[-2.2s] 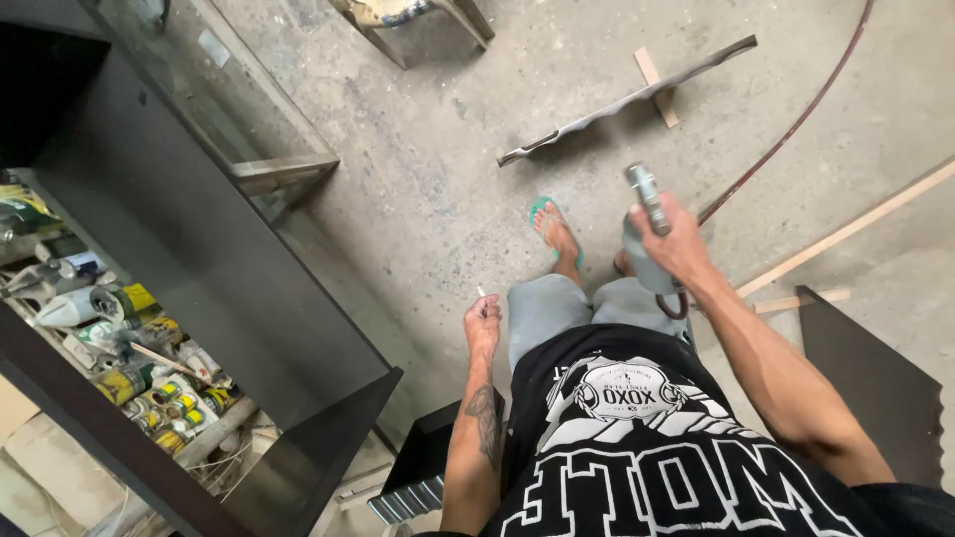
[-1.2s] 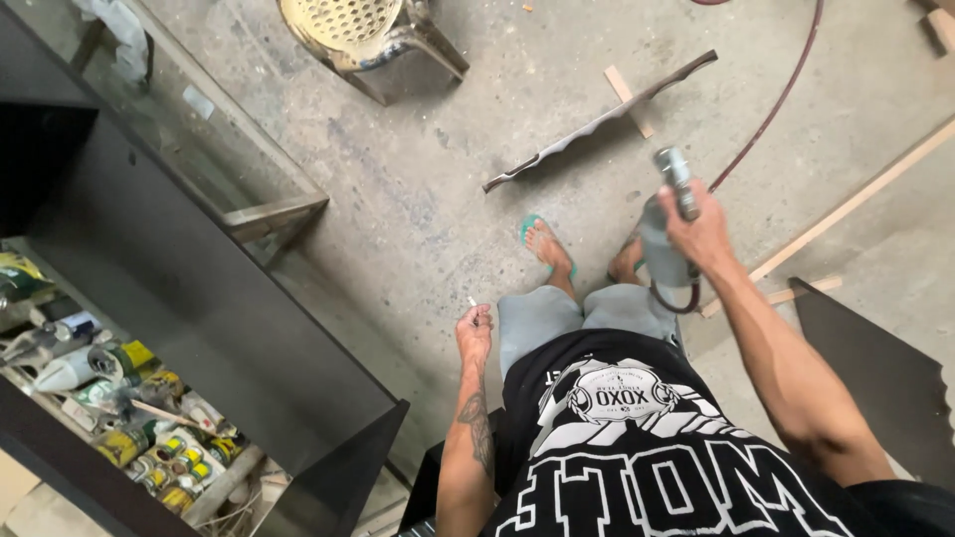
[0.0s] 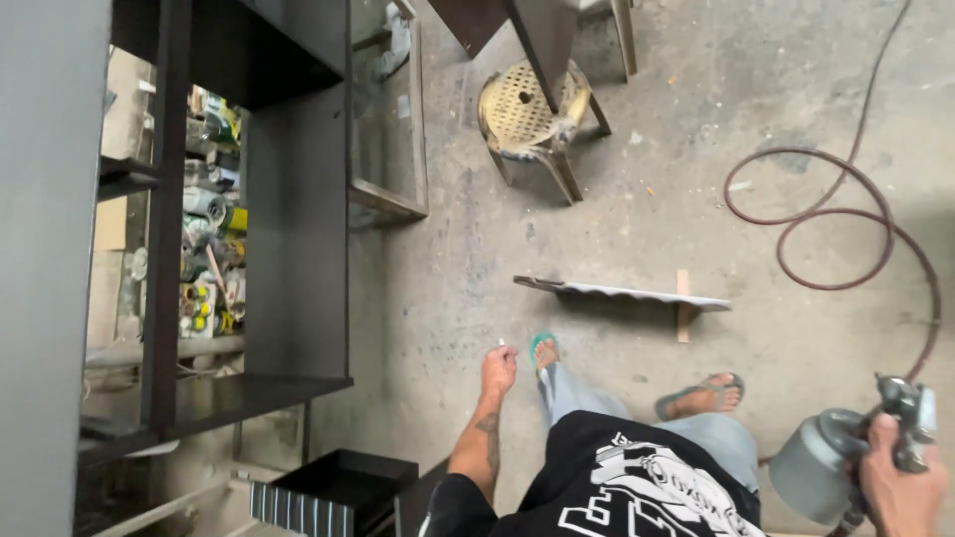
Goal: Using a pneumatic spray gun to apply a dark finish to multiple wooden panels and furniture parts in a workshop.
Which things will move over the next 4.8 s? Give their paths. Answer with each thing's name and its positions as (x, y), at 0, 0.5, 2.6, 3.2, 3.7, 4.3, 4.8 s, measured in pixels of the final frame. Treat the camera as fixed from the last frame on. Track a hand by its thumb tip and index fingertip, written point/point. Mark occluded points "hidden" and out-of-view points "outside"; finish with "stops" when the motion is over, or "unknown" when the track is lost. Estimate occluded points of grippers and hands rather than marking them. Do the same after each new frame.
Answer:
metal spray gun with paint cup: (873, 436) outside outside outside outside outside outside
white cigarette: (503, 345) (588, 329) hidden hidden outside (751, 29) (701, 81)
left hand: (513, 351)/(522, 347) (602, 341)/(604, 332) unknown
right hand: (882, 417)/(888, 444) outside outside outside outside outside outside

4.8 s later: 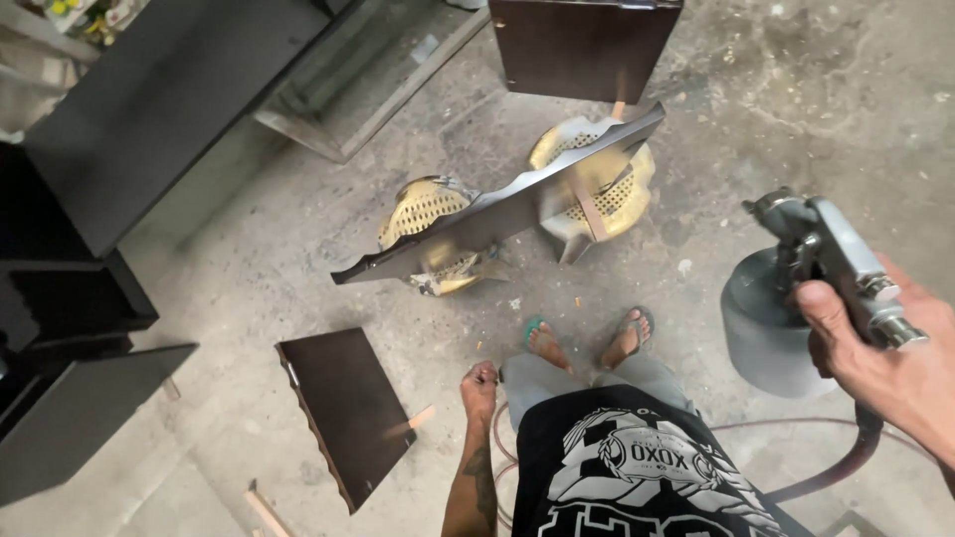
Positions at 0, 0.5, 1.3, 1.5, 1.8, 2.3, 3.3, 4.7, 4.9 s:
metal spray gun with paint cup: (809, 276) (761, 301) (676, 320) (636, 331) (716, 310) (626, 327) (495, 358) outside outside
left hand: (486, 371)/(496, 362) (485, 359)/(492, 351) (484, 363)/(491, 358) (480, 367)/(487, 360) (486, 365)/(493, 360) (484, 372)/(491, 364) (479, 387)/(483, 380) (679, 257)/(685, 261) (711, 222)/(712, 227)
right hand: (804, 282)/(826, 280) (757, 321)/(778, 300) (673, 365)/(674, 339) (630, 375)/(634, 358) (700, 352)/(716, 325) (635, 375)/(639, 354) (510, 404)/(497, 376) outside outside

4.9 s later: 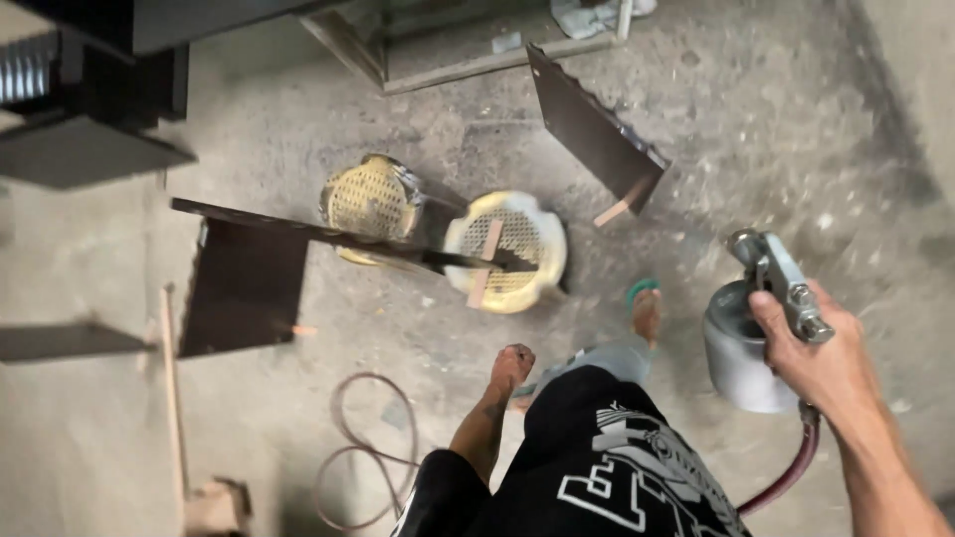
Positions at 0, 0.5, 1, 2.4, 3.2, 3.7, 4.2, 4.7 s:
metal spray gun with paint cup: (764, 306) (907, 49) outside outside outside outside outside outside
white cigarette: hidden hidden (789, 316) (843, 193) (834, 195) stops
left hand: (533, 351)/(536, 356) (635, 268)/(641, 265) (802, 286)/(786, 292) (833, 163)/(822, 181) (824, 165)/(811, 179) stops
right hand: (759, 296)/(775, 292) (897, 31)/(895, 50) outside outside outside outside outside outside

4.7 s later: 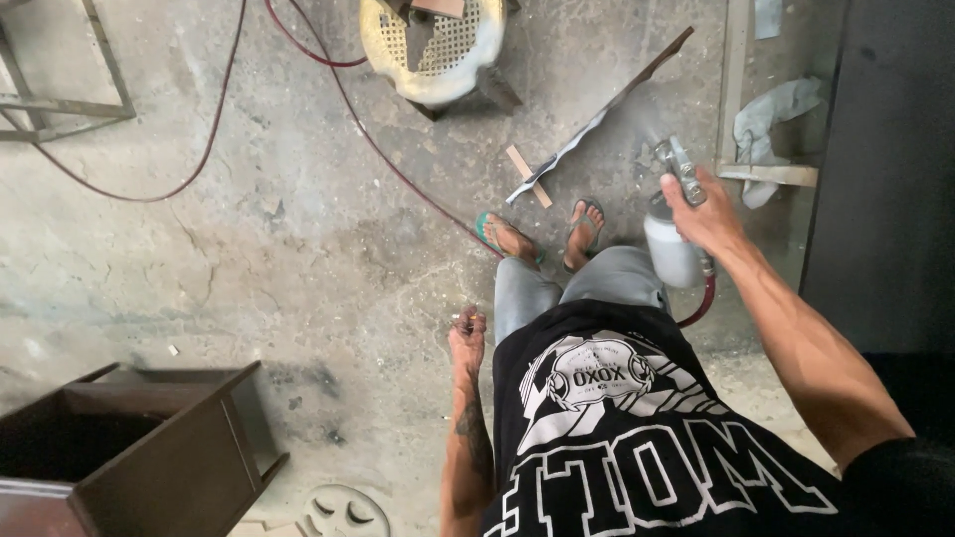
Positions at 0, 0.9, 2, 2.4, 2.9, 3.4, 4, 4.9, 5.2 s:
metal spray gun with paint cup: (676, 201) (650, 213) (573, 273) (518, 300) (544, 291) (569, 273) (472, 264) (435, 193) (416, 189)
white cigarette: (457, 318) (449, 323) (405, 329) (393, 335) (395, 328) (374, 309) (232, 186) hidden hidden
left hand: (480, 314)/(475, 307) (472, 320)/(467, 313) (430, 323)/(427, 315) (416, 333)/(414, 326) (418, 329)/(415, 321) (399, 305)/(396, 297) (256, 188)/(261, 185) (258, 61)/(263, 67) (244, 17)/(248, 23)
right hand: (666, 179)/(675, 201) (634, 195)/(648, 211) (553, 257)/(570, 270) (492, 299)/(517, 298) (520, 289)/(544, 292) (550, 254)/(573, 258) (470, 239)/(490, 255) (432, 171)/(442, 195) (417, 164)/(425, 190)

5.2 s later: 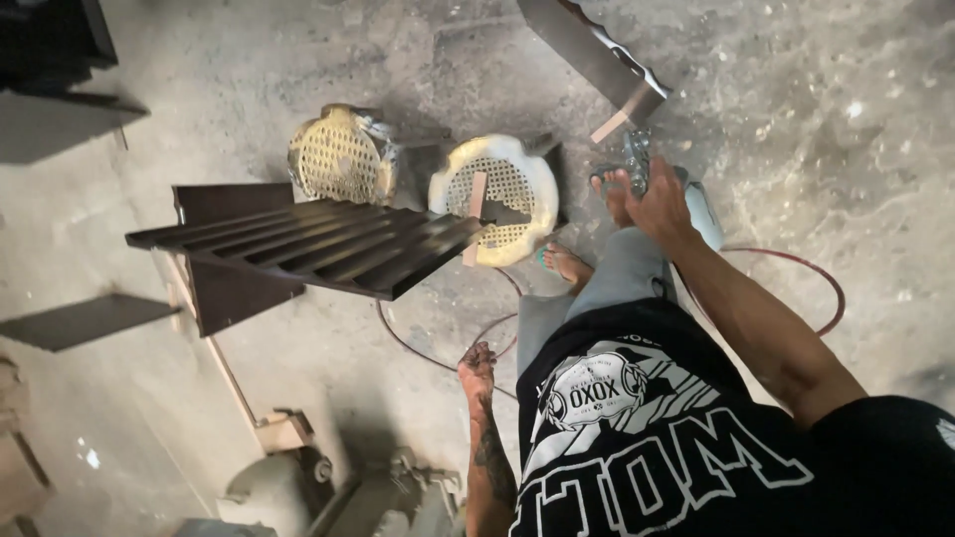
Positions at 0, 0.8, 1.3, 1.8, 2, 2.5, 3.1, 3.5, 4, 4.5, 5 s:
metal spray gun with paint cup: (645, 172) (619, 180) (619, 194) (614, 183) (613, 180) (603, 175) (651, 208) (671, 203) (728, 114) (745, 78) (726, 47)
left hand: (486, 341)/(490, 341) (471, 344)/(473, 343) (463, 344)/(465, 342) (462, 348)/(465, 345) (463, 349)/(465, 346) (463, 345)/(466, 343) (461, 336)/(464, 335) (472, 333)/(474, 331) (539, 328)/(544, 328) (643, 345)/(650, 342) (639, 327)/(644, 323)
right hand: (616, 169)/(645, 165) (592, 177)/(618, 176) (593, 193)/(620, 198) (590, 180)/(618, 187) (589, 177)/(616, 184) (576, 178)/(604, 181) (626, 201)/(650, 210) (643, 197)/(668, 203) (693, 93)/(724, 96) (698, 70)/(728, 63) (683, 34)/(714, 34)

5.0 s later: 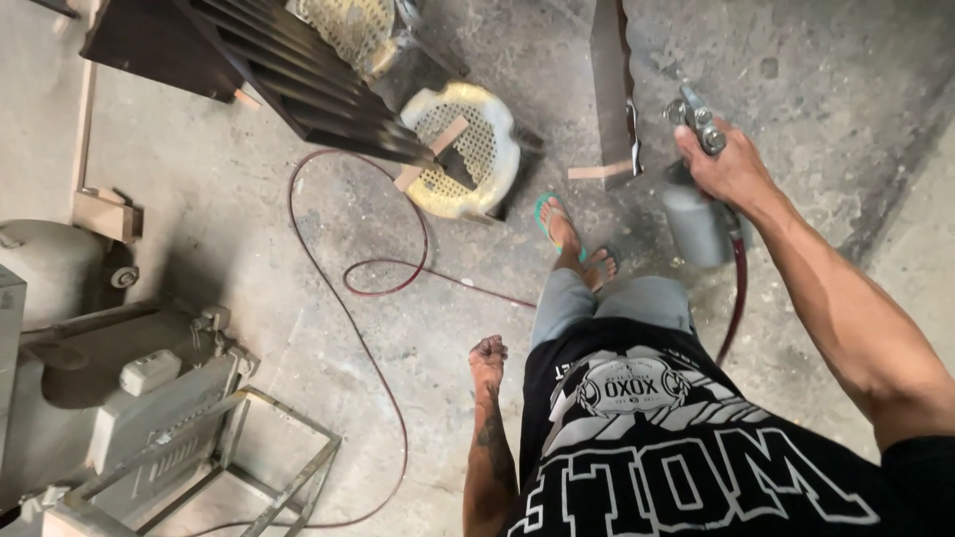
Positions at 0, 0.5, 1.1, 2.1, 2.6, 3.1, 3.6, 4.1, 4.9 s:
metal spray gun with paint cup: (695, 161) (693, 121) (683, 11) outside (804, 33) (741, 161) (725, 248) (894, 273) outside
left hand: (497, 331)/(504, 330) (493, 305)/(499, 305) (486, 279)/(491, 277) (591, 296)/(603, 299) (609, 301)/(615, 299) (612, 375)/(618, 369) (611, 407)/(623, 409) (639, 377)/(641, 367) (749, 393)/(750, 384)
right hand: (678, 127)/(696, 147) (668, 97)/(688, 118) outside/(674, 9) outside (779, 8)/(793, 45) (715, 143)/(728, 166) (705, 243)/(720, 246) (894, 283)/(888, 276) outside

